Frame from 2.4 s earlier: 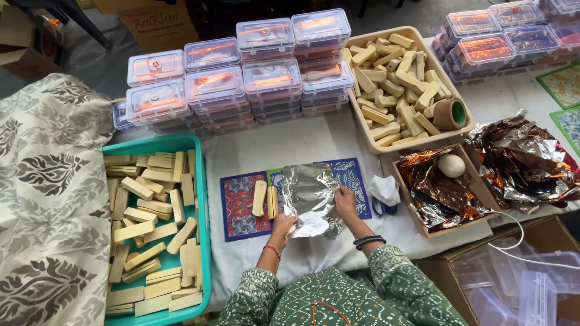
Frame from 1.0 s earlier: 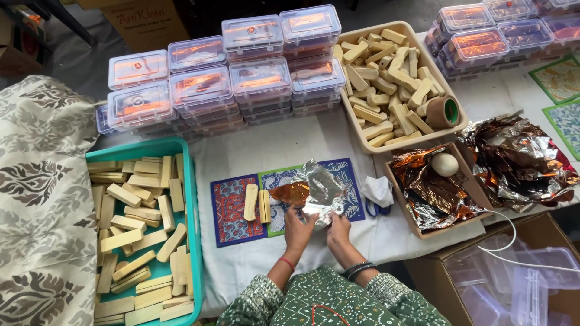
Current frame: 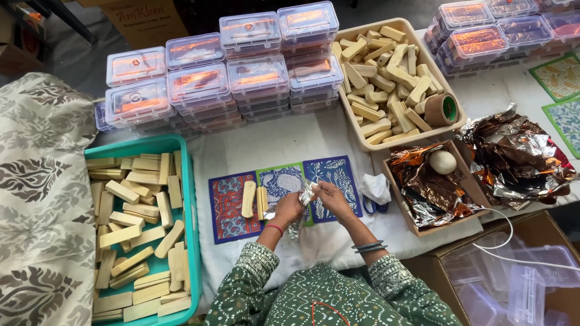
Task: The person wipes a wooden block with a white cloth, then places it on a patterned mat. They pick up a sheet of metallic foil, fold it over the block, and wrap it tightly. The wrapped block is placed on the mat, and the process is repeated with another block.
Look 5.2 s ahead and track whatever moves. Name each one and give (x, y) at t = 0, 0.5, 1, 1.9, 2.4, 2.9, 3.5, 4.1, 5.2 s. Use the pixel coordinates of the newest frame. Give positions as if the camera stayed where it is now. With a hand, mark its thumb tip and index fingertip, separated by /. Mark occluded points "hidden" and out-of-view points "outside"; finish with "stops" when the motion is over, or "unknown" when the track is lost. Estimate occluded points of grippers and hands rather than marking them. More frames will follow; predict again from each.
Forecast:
copper and silver foil sheet: (304, 197) (300, 192) (301, 193) (286, 195) (292, 188) (295, 180) (294, 197) (292, 197) (297, 201)
rounded wooden block: (248, 199) (248, 199) (248, 199) (248, 199) (247, 205) (256, 191) (290, 184) (296, 187) (296, 187)
left hand: (307, 202)/(306, 199) (287, 180)/(280, 168) (302, 222)/(301, 213) (313, 228)/(313, 205) (312, 219)/(309, 202) (307, 222)/(305, 201) (307, 225)/(310, 208) (309, 224)/(310, 211) (330, 234)/(324, 205)
right hand: (313, 188)/(314, 185) (318, 205)/(319, 197) (321, 207)/(323, 195) (294, 187)/(291, 180) (255, 198)/(241, 195) (267, 196)/(260, 181) (299, 189)/(295, 176) (305, 172)/(300, 155) (308, 175)/(305, 170)

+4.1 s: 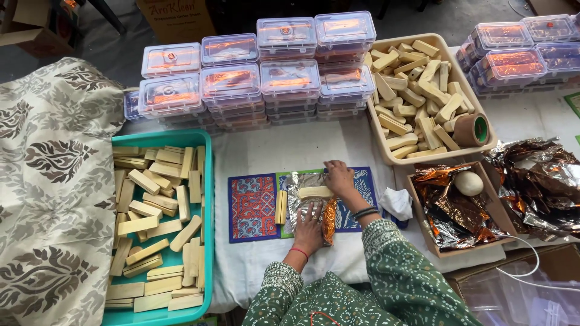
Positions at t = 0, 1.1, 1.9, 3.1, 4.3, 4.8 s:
copper and silver foil sheet: (310, 201) (315, 206) (315, 212) (316, 216) (321, 215) (327, 202)
rounded wooden block: (314, 192) (314, 192) (302, 193) hidden hidden hidden
left hand: (324, 230)/(326, 217) (345, 243)/(341, 213) (291, 188)/(288, 181) (311, 209)/(305, 206) (308, 195)/(311, 187) (310, 183)/(314, 175)
right hand: (326, 177)/(322, 160) (328, 181)/(325, 176) (334, 203)/(328, 194) (334, 203)/(328, 194) (328, 196)/(328, 184) (333, 185)/(331, 174)

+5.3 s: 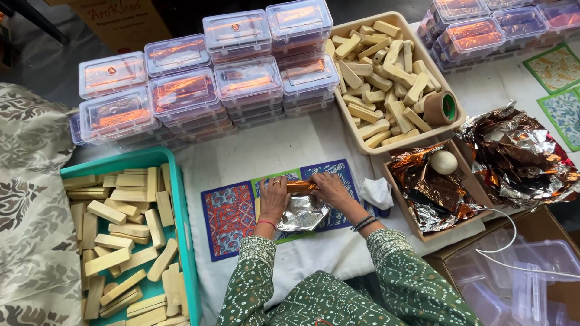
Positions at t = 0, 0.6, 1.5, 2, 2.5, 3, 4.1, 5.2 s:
left hand: (291, 194)/(284, 177) (294, 185)/(290, 170) (289, 194)/(287, 187) (288, 194)/(289, 189) (288, 196)/(292, 197) (289, 201)/(291, 194) (300, 220)/(290, 206) (304, 228)/(295, 210)
right hand: (311, 194)/(311, 181) (312, 193)/(312, 185) (314, 194)/(313, 181) (325, 176)/(321, 165) (329, 212)/(335, 212) (306, 199)/(303, 194) (304, 201)/(299, 188) (306, 204)/(299, 193)

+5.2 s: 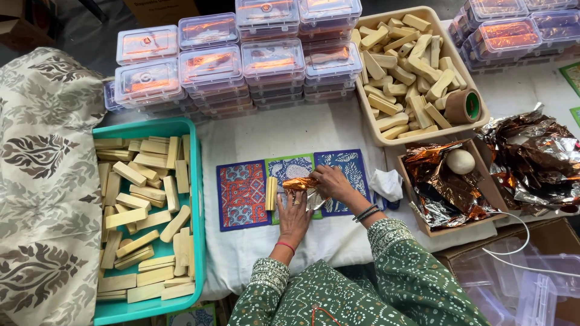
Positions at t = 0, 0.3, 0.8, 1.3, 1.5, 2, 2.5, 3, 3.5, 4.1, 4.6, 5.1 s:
copper and silver foil sheet: (302, 188) (303, 189) (318, 188) (322, 187) (316, 188) (302, 191) (303, 196) (306, 196) (306, 189) (305, 192) (321, 187) (307, 184)
left hand: (312, 210)/(304, 191) (304, 199)/(297, 195) (300, 185)/(302, 183) (304, 188)/(305, 186) (308, 190)/(306, 185) (293, 198)/(301, 207) (296, 204)/(300, 204) (296, 204)/(301, 203) (294, 192)/(297, 189) (302, 190)/(292, 190) (306, 190)/(296, 183) (307, 187)/(295, 178)
right hand: (315, 187)/(310, 175) (316, 187)/(310, 177) (329, 187)/(324, 172) (331, 174)/(327, 169) (323, 187)/(316, 179) (320, 190)/(315, 182) (324, 194)/(317, 187) (325, 191)/(317, 180) (324, 195)/(323, 183) (328, 204)/(324, 193) (336, 190)/(333, 183) (324, 180)/(321, 172)

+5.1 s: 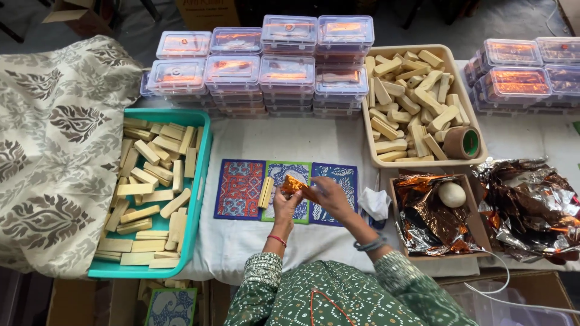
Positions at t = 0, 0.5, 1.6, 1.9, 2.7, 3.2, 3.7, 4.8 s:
copper and silver foil sheet: (299, 187) (300, 188) (247, 177) (240, 182) (263, 194) (262, 198) (263, 189) (229, 186)
left hand: (300, 191)/(290, 181) (295, 188)/(286, 180) (238, 192)/(232, 195) (229, 196)/(224, 200) (262, 198)/(253, 187) (264, 202)/(261, 183) (250, 197)/(246, 191) (225, 204)/(208, 202)
right hand: (314, 186)/(313, 178) (312, 196)/(313, 194) (318, 194)/(321, 187) (311, 202)/(314, 193) (272, 203)/(270, 189) (273, 208)/(269, 196) (284, 176)/(283, 175) (305, 207)/(304, 203)

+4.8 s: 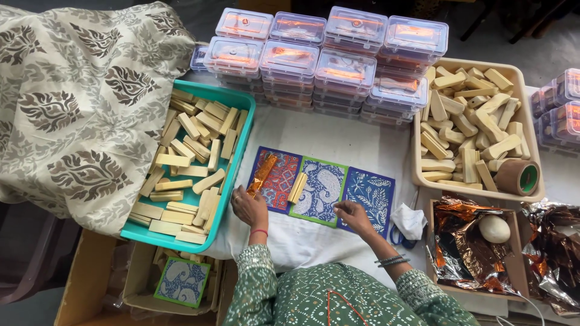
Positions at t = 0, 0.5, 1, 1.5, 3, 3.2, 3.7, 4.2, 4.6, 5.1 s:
stack of thin wooden slats: (297, 187) (297, 187) (307, 188) (354, 199) (385, 219) (385, 219) (385, 219) (385, 219) (397, 215) (408, 210)
copper and silver foil sheet: (472, 250) (472, 250) (472, 250) (472, 250) (424, 210) (405, 214) (340, 224) (314, 207) (307, 204) (341, 209)
left hand: (256, 191)/(240, 186) (263, 185)/(255, 180) (298, 193)/(284, 180) (329, 201)/(330, 190) (392, 216)/(388, 201) (414, 232)/(399, 201) (337, 214)/(333, 209) (305, 200)/(302, 195) (300, 201)/(298, 195) (329, 200)/(327, 196)
right hand: (335, 210)/(334, 206) (350, 222)/(351, 218) (361, 230)/(362, 225) (403, 249)/(404, 245) (468, 220)/(460, 218) (439, 212)/(432, 213) (366, 217)/(364, 224) (365, 209)/(365, 204) (343, 219)/(337, 211) (387, 214)/(396, 210)

